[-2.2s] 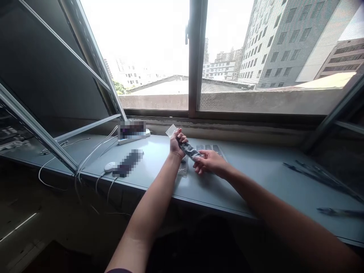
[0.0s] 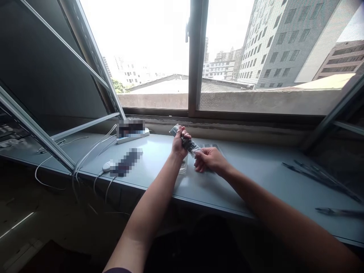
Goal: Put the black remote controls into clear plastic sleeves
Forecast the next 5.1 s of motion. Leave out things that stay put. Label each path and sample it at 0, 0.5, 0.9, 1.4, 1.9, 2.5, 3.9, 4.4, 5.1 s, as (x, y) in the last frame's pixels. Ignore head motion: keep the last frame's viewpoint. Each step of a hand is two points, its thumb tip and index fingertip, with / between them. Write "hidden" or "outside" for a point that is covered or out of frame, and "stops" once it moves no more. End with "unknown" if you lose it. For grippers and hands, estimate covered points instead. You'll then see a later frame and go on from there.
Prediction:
black remote control: (184, 140) (178, 140) (184, 141) (191, 143) (194, 143) (198, 145) (191, 146) (193, 153) (190, 155)
clear plastic sleeve: (185, 141) (181, 143) (187, 144) (190, 142) (194, 141) (199, 142) (191, 143) (193, 152) (190, 154)
left hand: (182, 125)/(182, 129) (174, 126)/(172, 128) (180, 126)/(179, 127) (189, 129)/(193, 129) (196, 134)/(200, 134) (200, 136)/(208, 140) (196, 139)/(199, 138) (196, 135)/(194, 134) (179, 148)/(180, 146)
right hand: (191, 152)/(197, 159) (191, 155)/(197, 163) (199, 143)/(197, 148) (192, 156)/(192, 160) (192, 156)/(194, 160) (197, 153)/(197, 156) (195, 155)/(189, 150) (196, 164)/(191, 164) (192, 168)/(189, 167)

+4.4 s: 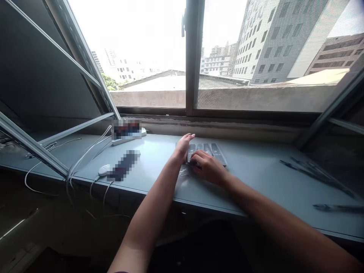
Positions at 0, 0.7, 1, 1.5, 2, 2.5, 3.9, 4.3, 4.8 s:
black remote control: (181, 154) (181, 154) (181, 154) (180, 154) (181, 154) (182, 154) (191, 136) (185, 140) (194, 146)
clear plastic sleeve: (183, 170) (183, 170) (183, 170) (177, 161) (179, 161) (179, 162) (189, 137) (184, 144) (194, 149)
left hand: (194, 135)/(192, 134) (177, 149)/(178, 147) (179, 152)/(179, 149) (182, 154)/(180, 149) (185, 155)/(184, 148) (184, 154)/(183, 147) (191, 131)/(193, 125) (180, 132)/(184, 130) (186, 131)/(194, 134)
right hand: (195, 165)/(190, 165) (191, 169)/(188, 168) (192, 168)/(188, 167) (191, 169)/(189, 169) (192, 167)/(188, 167) (189, 172)/(182, 166) (196, 150)/(198, 146) (199, 144)/(199, 147) (197, 152)/(196, 156)

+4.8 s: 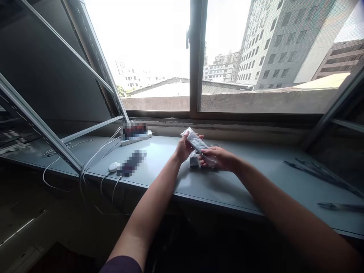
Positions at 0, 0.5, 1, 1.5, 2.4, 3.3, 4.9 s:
black remote control: (198, 145) (197, 148) (197, 149) (200, 149) (205, 152) (212, 162) (216, 163)
left hand: (190, 132)/(198, 135) (185, 133)/(194, 133) (185, 136)/(192, 134) (188, 134)/(195, 134) (194, 133)/(198, 138) (196, 134)/(197, 141) (200, 179)/(212, 158)
right hand: (201, 150)/(200, 155) (199, 156)/(198, 158) (198, 158)/(198, 160) (199, 154)/(199, 157) (199, 152)/(199, 157) (199, 152)/(200, 157) (201, 150)/(201, 154)

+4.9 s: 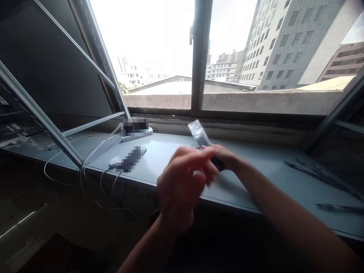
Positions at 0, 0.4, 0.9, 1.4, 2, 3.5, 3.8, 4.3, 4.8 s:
black remote control: (216, 161) (211, 157) (211, 157) (212, 158) (212, 160) (211, 160) (211, 161) (212, 154) (212, 151)
clear plastic sleeve: (201, 137) (205, 140) (205, 141) (206, 142) (200, 140) (190, 146) (188, 147) (194, 141) (181, 144)
left hand: (200, 173)/(213, 152) (194, 126)/(197, 129) (192, 130)/(193, 134) (188, 129)/(191, 139) (197, 133)/(196, 142) (179, 133)/(180, 133) (176, 132)/(179, 132) (190, 136)/(189, 136) (182, 139)/(178, 134)
right hand: (202, 148)/(201, 152) (202, 145)/(200, 150) (202, 146)/(201, 151) (201, 146)/(201, 148) (198, 149)/(199, 152) (200, 157)/(195, 160) (201, 159)/(196, 163) (201, 150)/(197, 151) (207, 141)/(199, 147)

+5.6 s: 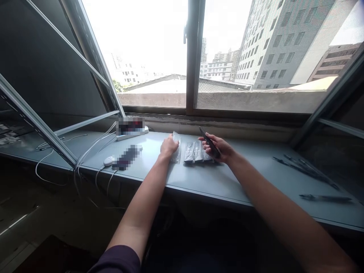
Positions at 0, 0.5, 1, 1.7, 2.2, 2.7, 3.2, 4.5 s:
black remote control: (210, 143) (210, 140) (205, 135) (206, 132) (208, 134) (207, 136) (218, 136) (212, 152)
clear plastic sleeve: (176, 148) (177, 147) (172, 150) (157, 149) stops
left hand: (179, 142)/(174, 136) (175, 141)/(172, 133) (177, 141)/(175, 139) (167, 145)/(167, 144) (178, 137)/(174, 136) (192, 139)/(194, 142) (199, 147)/(199, 144) (196, 154)/(196, 145)
right hand: (206, 134)/(201, 136) (210, 133)/(202, 133) (204, 140)/(206, 133) (205, 134)/(204, 132) (209, 132)/(205, 132) (209, 136)/(206, 129) (212, 134)/(215, 132) (198, 144)/(201, 141)

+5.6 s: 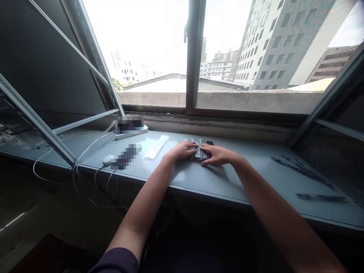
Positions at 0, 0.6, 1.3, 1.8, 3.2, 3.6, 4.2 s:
black remote in clear sleeve: hidden hidden hidden (203, 146) (194, 142) stops
left hand: (196, 150)/(199, 147) (196, 150)/(199, 147) (196, 150)/(199, 146) (195, 149)/(198, 143) (187, 127)/(187, 134) (184, 128)/(187, 132) (189, 129)/(190, 136)
right hand: (202, 165)/(197, 149) (203, 161)/(205, 160) (204, 160)/(206, 159) (201, 141)/(205, 142) (194, 151)/(193, 155) stops

